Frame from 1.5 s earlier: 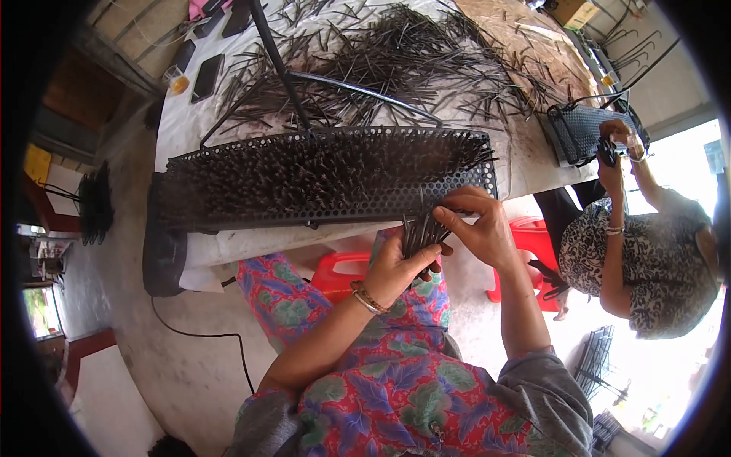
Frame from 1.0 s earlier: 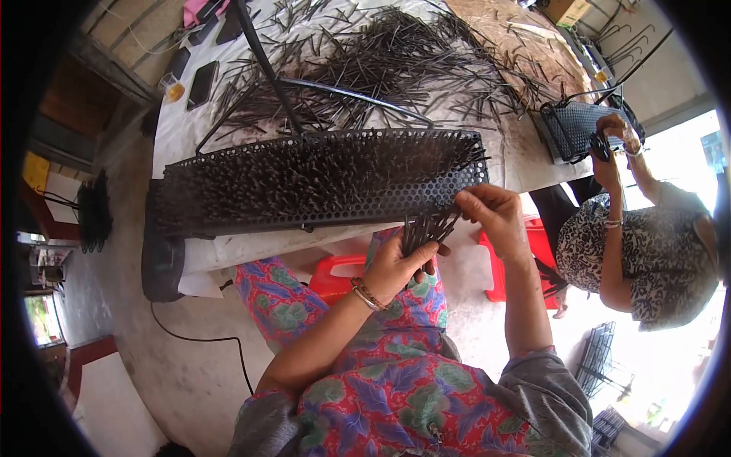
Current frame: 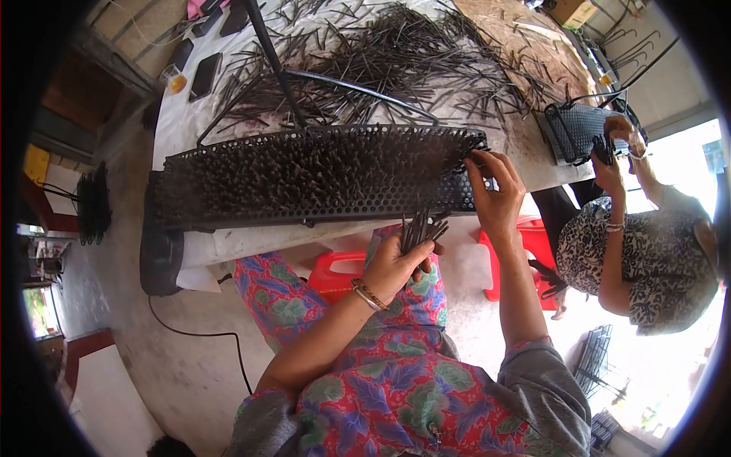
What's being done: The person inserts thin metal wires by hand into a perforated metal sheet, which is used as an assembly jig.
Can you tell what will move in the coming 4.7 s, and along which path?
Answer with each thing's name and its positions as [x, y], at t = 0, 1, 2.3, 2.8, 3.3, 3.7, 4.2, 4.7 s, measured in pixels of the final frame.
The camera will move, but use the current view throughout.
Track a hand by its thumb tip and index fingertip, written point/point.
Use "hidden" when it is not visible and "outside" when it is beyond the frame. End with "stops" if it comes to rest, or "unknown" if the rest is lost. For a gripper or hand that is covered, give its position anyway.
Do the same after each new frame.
bundle of thin dark metal wires: [418, 234] [428, 235] [436, 237] [429, 230] [426, 229] [435, 234] [426, 230] [427, 228]
left hand: [430, 242]/[433, 243] [439, 247]/[442, 244] [446, 245]/[450, 247] [442, 239]/[448, 235] [439, 236]/[445, 235] [446, 247]/[451, 245] [443, 239]/[447, 235] [441, 236]/[447, 230]
right hand: [471, 163]/[477, 154] [444, 210]/[444, 200] [452, 208]/[451, 199] [503, 147]/[505, 142] [476, 169]/[478, 163] [469, 199]/[463, 200] [509, 154]/[511, 149] [491, 162]/[498, 156]

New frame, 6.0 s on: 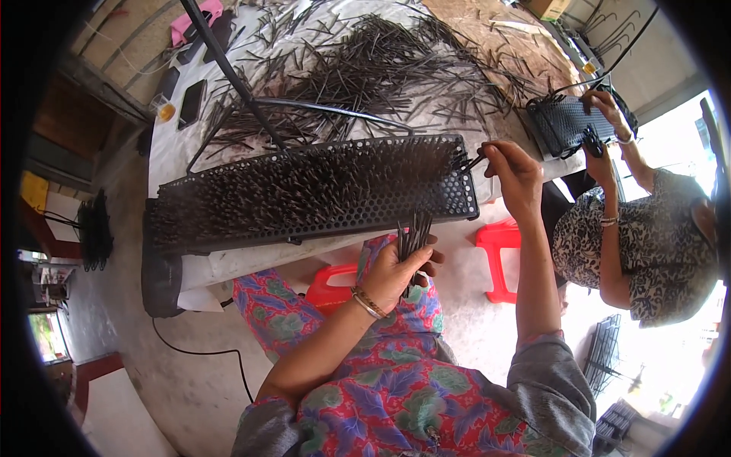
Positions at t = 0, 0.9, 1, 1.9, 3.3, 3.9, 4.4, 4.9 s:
bundle of thin dark metal wires: [412, 239] [411, 238] [411, 238] [410, 236] [408, 236] [406, 239] [397, 242] [399, 241]
left hand: [428, 248]/[433, 242] [426, 246]/[431, 247] [426, 246]/[431, 246] [425, 244]/[431, 237] [422, 241]/[430, 235] [418, 245]/[426, 239] [410, 243]/[418, 239] [411, 245]/[419, 243]
right hand: [488, 151]/[483, 147] [483, 158]/[480, 154] [479, 161]/[478, 154] [436, 216]/[438, 218] [450, 162]/[454, 154] [432, 214]/[430, 215] [463, 174]/[462, 167] [454, 162]/[452, 153]

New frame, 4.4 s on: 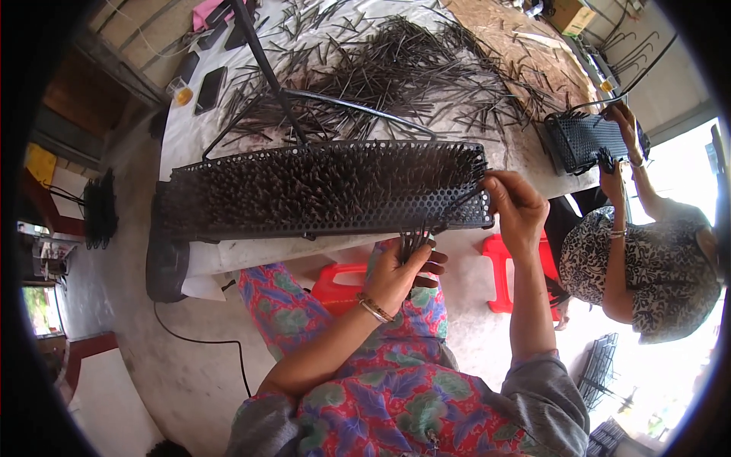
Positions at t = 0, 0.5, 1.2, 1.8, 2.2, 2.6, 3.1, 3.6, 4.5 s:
bundle of thin dark metal wires: [412, 244] [414, 244] [414, 243] [415, 243] [415, 244] [415, 244] [433, 252] [427, 248] [423, 247]
left hand: [426, 247]/[433, 244] [427, 249]/[433, 247] [428, 247]/[435, 248] [431, 247]/[436, 246] [431, 248]/[436, 248] [431, 248]/[437, 247] [446, 261]/[455, 254] [441, 253]/[450, 252] [435, 251]/[445, 251]
right hand: [485, 183]/[483, 176] [476, 171]/[475, 161] [477, 168]/[471, 160] [479, 178]/[475, 168] [459, 188]/[459, 177] [453, 192]/[455, 180] [452, 224]/[448, 229] [497, 169]/[493, 163] [482, 178]/[479, 165]

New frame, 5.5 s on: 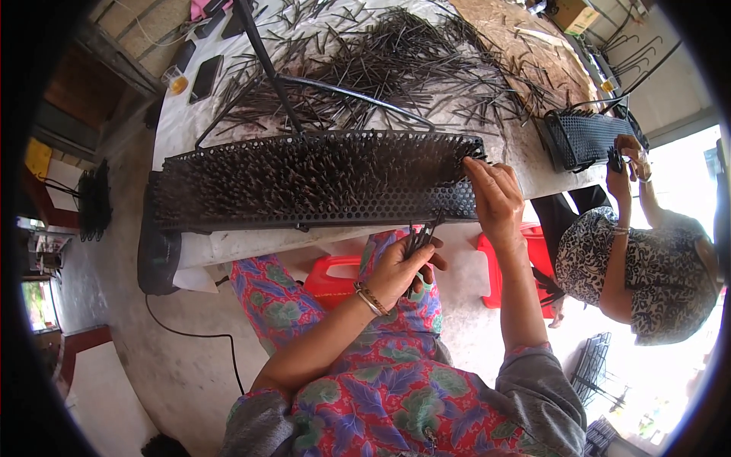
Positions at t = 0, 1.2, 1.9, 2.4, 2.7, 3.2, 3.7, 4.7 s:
right hand: [474, 181]/[469, 160] [478, 172]/[485, 158] [456, 185]/[461, 173] [474, 207]/[468, 206] [503, 162]/[502, 158] [483, 174]/[487, 167] [480, 177]/[485, 170] [491, 172]/[496, 166]

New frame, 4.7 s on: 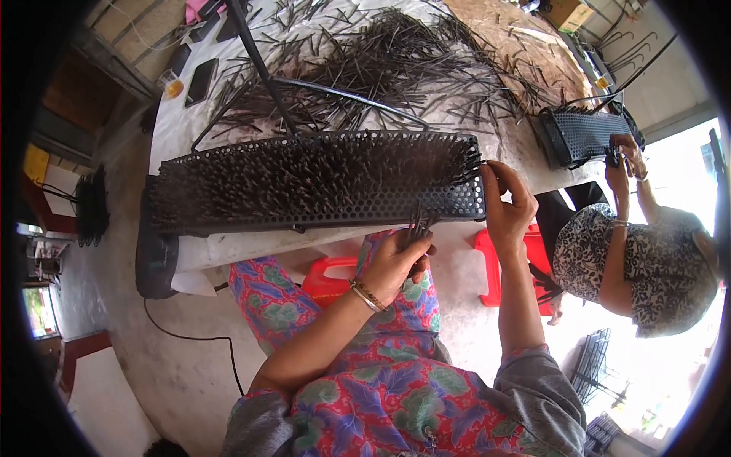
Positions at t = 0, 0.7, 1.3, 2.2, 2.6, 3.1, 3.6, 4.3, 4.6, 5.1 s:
bundle of thin dark metal wires: [416, 231] [407, 237] [390, 243] [397, 243] [399, 241] [400, 241] [401, 241] [402, 242] [397, 239] [393, 236]
left hand: [428, 240]/[433, 242] [417, 244]/[426, 240] [402, 250]/[412, 246] [407, 249]/[419, 249] [408, 249]/[420, 251] [408, 250]/[419, 250] [408, 252]/[420, 250] [413, 249]/[422, 245] [409, 244]/[419, 245] [404, 241]/[415, 239]
right hand: [486, 170]/[491, 164] [429, 222]/[430, 214] [422, 167]/[425, 159] [430, 172]/[433, 164] [428, 171]/[427, 163] [417, 177]/[417, 169] [401, 182]/[398, 170] [430, 196]/[428, 195] [442, 166]/[443, 158] [437, 177]/[435, 168]

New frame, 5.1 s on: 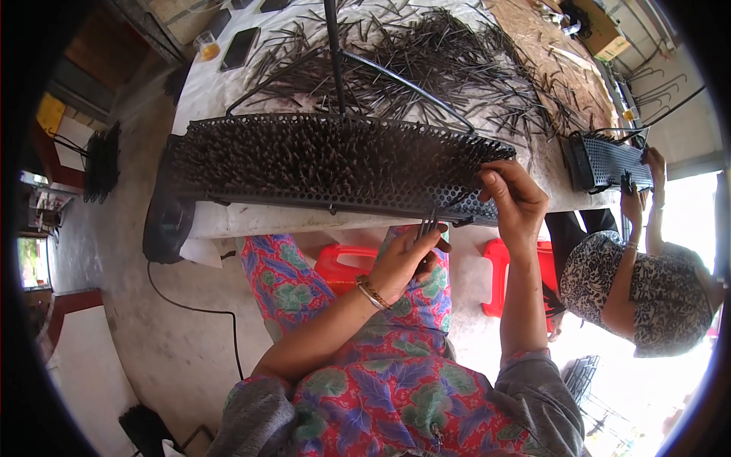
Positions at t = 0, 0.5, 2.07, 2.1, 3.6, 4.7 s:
right hand: [482, 179]/[481, 170] [486, 176]/[489, 166] [491, 166]/[492, 154] [491, 166]/[493, 153] [469, 171]/[467, 163] [460, 176]/[456, 165]

